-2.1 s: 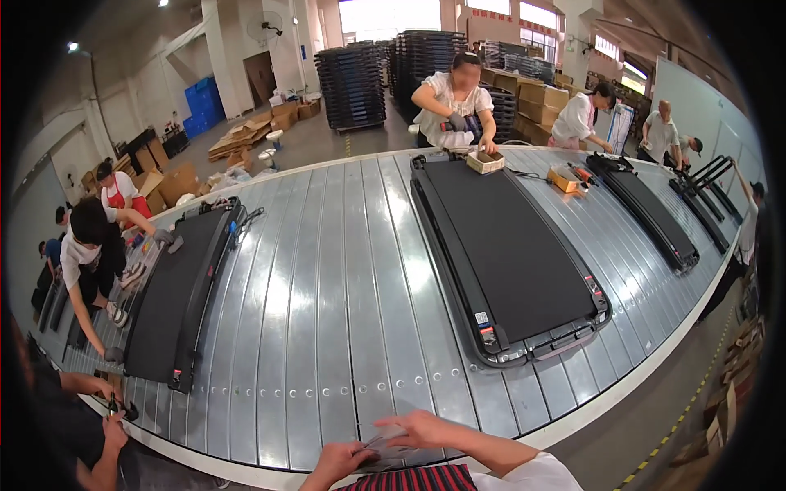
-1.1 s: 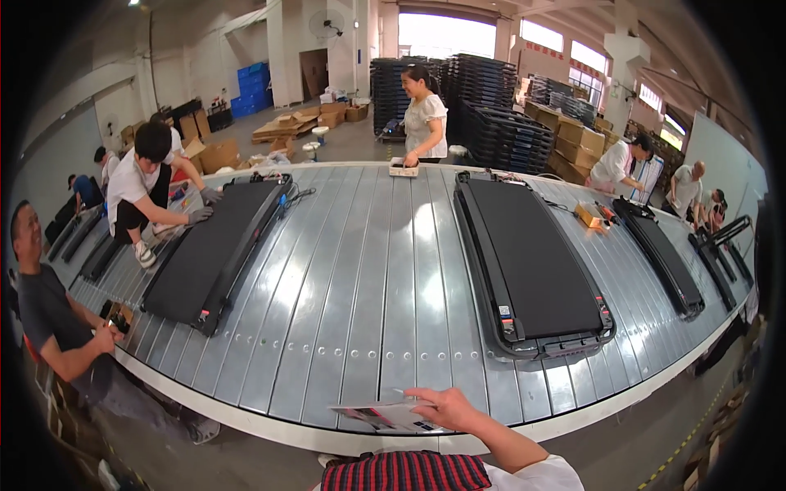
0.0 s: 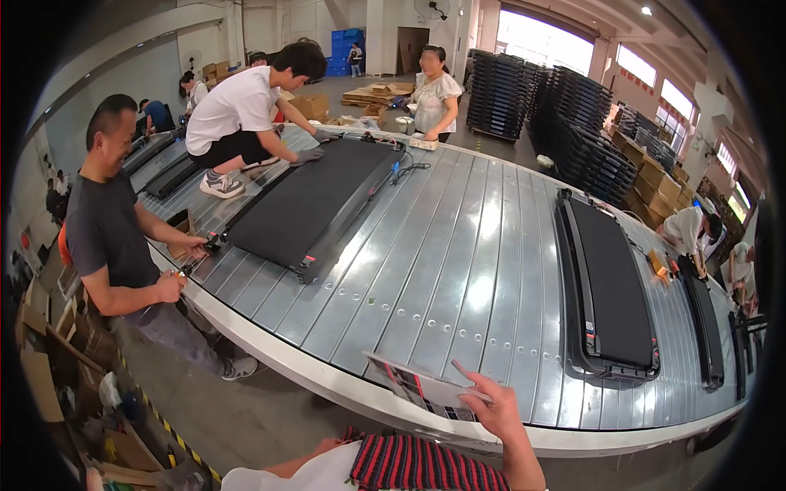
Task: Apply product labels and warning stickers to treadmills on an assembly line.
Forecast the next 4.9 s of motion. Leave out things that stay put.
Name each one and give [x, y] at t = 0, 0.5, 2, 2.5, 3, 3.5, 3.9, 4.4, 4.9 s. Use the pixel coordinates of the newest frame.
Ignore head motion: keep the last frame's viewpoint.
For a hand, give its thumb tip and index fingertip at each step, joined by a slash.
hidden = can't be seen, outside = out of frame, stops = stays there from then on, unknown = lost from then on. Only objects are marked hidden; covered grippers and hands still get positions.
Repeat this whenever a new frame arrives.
bunch of sticker sheets: [424, 390] [380, 389] [364, 320] [293, 301] [274, 305] [263, 297] [264, 281] [284, 275] [285, 276]
red and black warning sticker: [463, 369] hidden hidden [302, 281] [270, 280] [256, 257] [317, 234] [322, 251] [322, 253]
left hand: [351, 448]/[347, 450] [323, 446]/[318, 448] [301, 404]/[295, 409] [269, 357]/[267, 363] [270, 311]/[283, 290] [266, 299]/[274, 297] [264, 279]/[265, 279] [292, 271]/[295, 271] [296, 270]/[297, 270]
right hand: [465, 399]/[471, 376] [415, 402]/[413, 379] [391, 341]/[389, 313] [319, 316]/[314, 291] [291, 313]/[282, 291] [270, 292]/[266, 268] [326, 243]/[330, 246] [332, 257]/[333, 259] [331, 259]/[333, 262]

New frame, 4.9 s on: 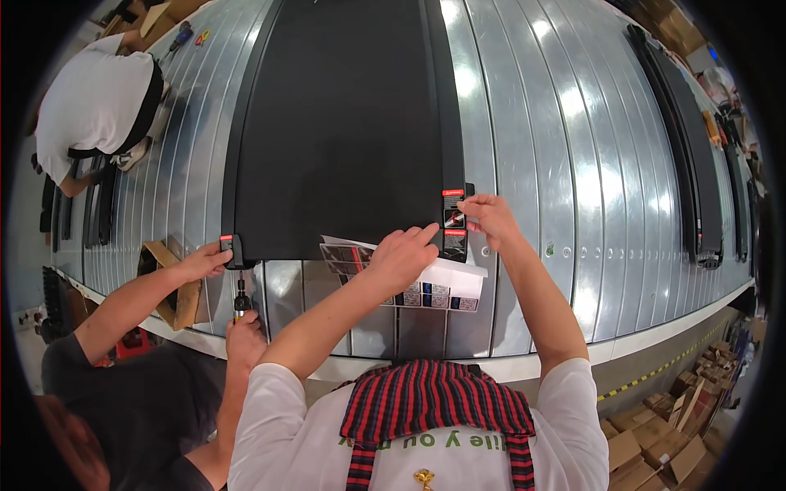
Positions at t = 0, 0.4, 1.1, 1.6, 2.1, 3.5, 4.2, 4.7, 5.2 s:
bunch of sticker sheets: [411, 280] [409, 281] [409, 279] [407, 276] [393, 275] [287, 440] [349, 462] [326, 450] [320, 439]
left hand: [423, 260]/[422, 258] [424, 261]/[424, 256] [430, 260]/[431, 254] [431, 259]/[434, 253] [359, 278]/[361, 264] [268, 453]/[288, 438] [330, 466]/[338, 457] [305, 449]/[300, 444] [291, 439]/[298, 438]
right hand: [460, 203]/[461, 205] [461, 204]/[463, 205] [461, 202]/[463, 205] [452, 201]/[481, 187] [495, 232]/[479, 236] [304, 433]/[302, 405] [375, 465]/[376, 455] [345, 452]/[336, 432] [344, 415]/[337, 403]

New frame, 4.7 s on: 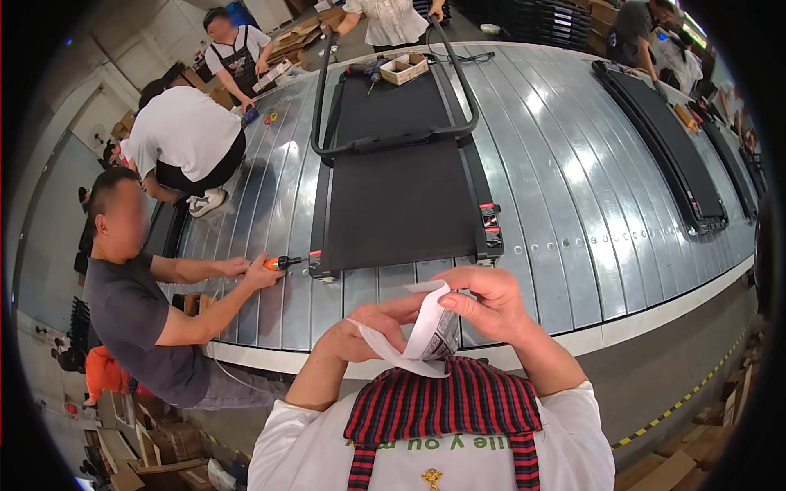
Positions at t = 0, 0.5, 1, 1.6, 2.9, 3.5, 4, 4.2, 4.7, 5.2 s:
bunch of sticker sheets: [424, 329] [417, 327] [417, 243] [388, 259] [294, 294] [295, 286] stops
blue and white QR code label: hidden hidden [358, 263] [361, 296] [329, 243] [330, 244] [332, 245] [333, 245] [330, 244] [339, 246]
left hand: [401, 347]/[395, 347] [387, 342]/[394, 340] [392, 247]/[398, 242] [386, 280]/[387, 270] [311, 286]/[312, 284] [308, 279]/[314, 277] [308, 275]/[311, 274] [311, 275]/[315, 273] [316, 272]/[318, 271] [310, 279]/[315, 275]
right hand: [445, 300]/[436, 289] [441, 278]/[434, 278] [393, 288]/[384, 276] [381, 286]/[377, 278] [340, 241]/[342, 244] [340, 241]/[342, 245] [341, 242]/[343, 245] [341, 242]/[344, 245] [344, 244]/[346, 247] [347, 243]/[350, 246]

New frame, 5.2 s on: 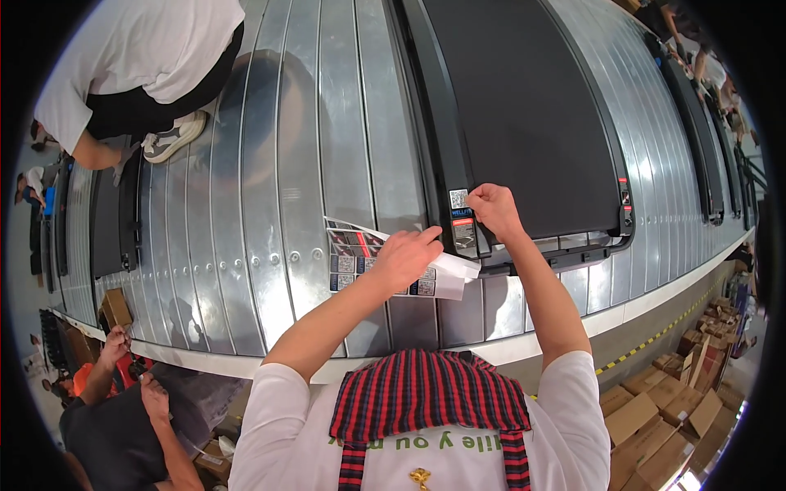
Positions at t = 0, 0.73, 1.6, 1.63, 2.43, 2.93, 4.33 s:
bunch of sticker sheets: [399, 266] [395, 261] [396, 256] [394, 256] [346, 290] [363, 315] [318, 306]
left hand: [425, 257]/[432, 251] [425, 252]/[426, 248] [439, 246]/[439, 244] [437, 246]/[437, 244] [295, 268]/[305, 247] [337, 325]/[351, 290] [352, 347]/[355, 326]
right hand: [469, 199]/[468, 202] [468, 200]/[471, 204] [466, 201]/[469, 199] [469, 201]/[472, 195] [417, 254]/[411, 234] [397, 322]/[402, 307] [372, 348]/[373, 339]

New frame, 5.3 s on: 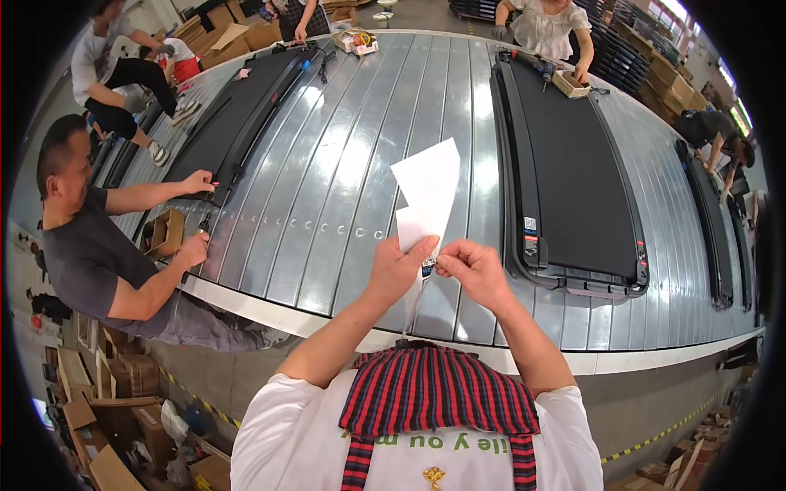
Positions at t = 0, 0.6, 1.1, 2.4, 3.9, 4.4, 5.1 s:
bunch of sticker sheets: [426, 206] [375, 216] [398, 220] [385, 269] [444, 337] [437, 346] [419, 343]
red and black warning sticker: [429, 265] [439, 236] hidden [417, 219] hidden hidden hidden
left hand: [433, 239]/[433, 240] [366, 207]/[368, 206] [392, 230]/[395, 229] [355, 277]/[360, 270] [425, 351]/[422, 344] [425, 357]/[418, 353] [410, 352]/[407, 347]
right hand: [440, 257]/[440, 261] [461, 235]/[458, 241] [393, 255]/[388, 242] [412, 271]/[425, 240] [468, 334]/[457, 313] [455, 342]/[444, 328] [438, 340]/[429, 329]

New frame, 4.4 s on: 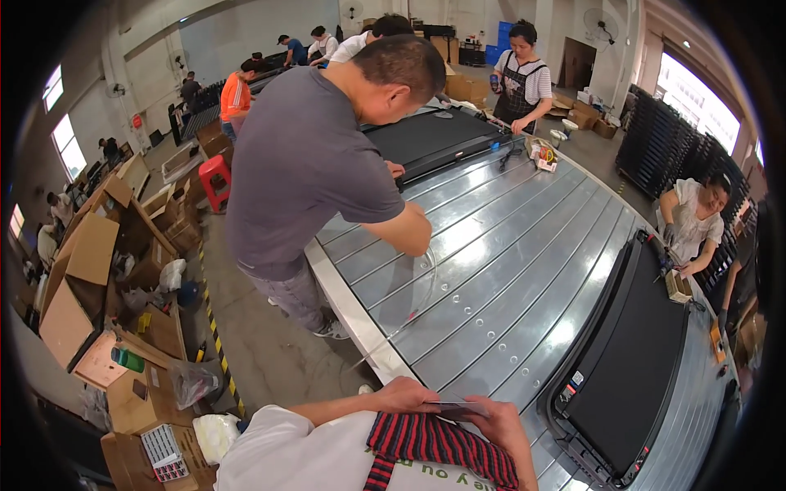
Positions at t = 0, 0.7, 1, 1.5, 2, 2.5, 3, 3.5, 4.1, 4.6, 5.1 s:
bunch of sticker sheets: [452, 409] [441, 398] [435, 394] [431, 389] [424, 380] [417, 380] [376, 359] [293, 292] [310, 251] [327, 227] [347, 200]
red and black warning sticker: hidden hidden hidden hidden hidden hidden [382, 346] [300, 278] [342, 251] [374, 232] [389, 199]
left hand: [436, 411]/[432, 405] [427, 400]/[427, 396] [423, 398]/[422, 393] [416, 394]/[417, 390] [413, 384]/[409, 379] [405, 384]/[400, 379] [361, 364]/[358, 360] [285, 296]/[289, 295] [301, 250]/[306, 249] [326, 219]/[329, 220] [351, 197]/[351, 196]
right hand: [468, 415]/[469, 399] [457, 405]/[457, 392] [453, 402]/[454, 389] [447, 397]/[448, 384] [441, 389]/[443, 375] [431, 385]/[432, 372] [389, 361]/[389, 349] [307, 292]/[305, 279] [323, 258]/[325, 243] [373, 235]/[378, 234] [393, 199]/[391, 202]

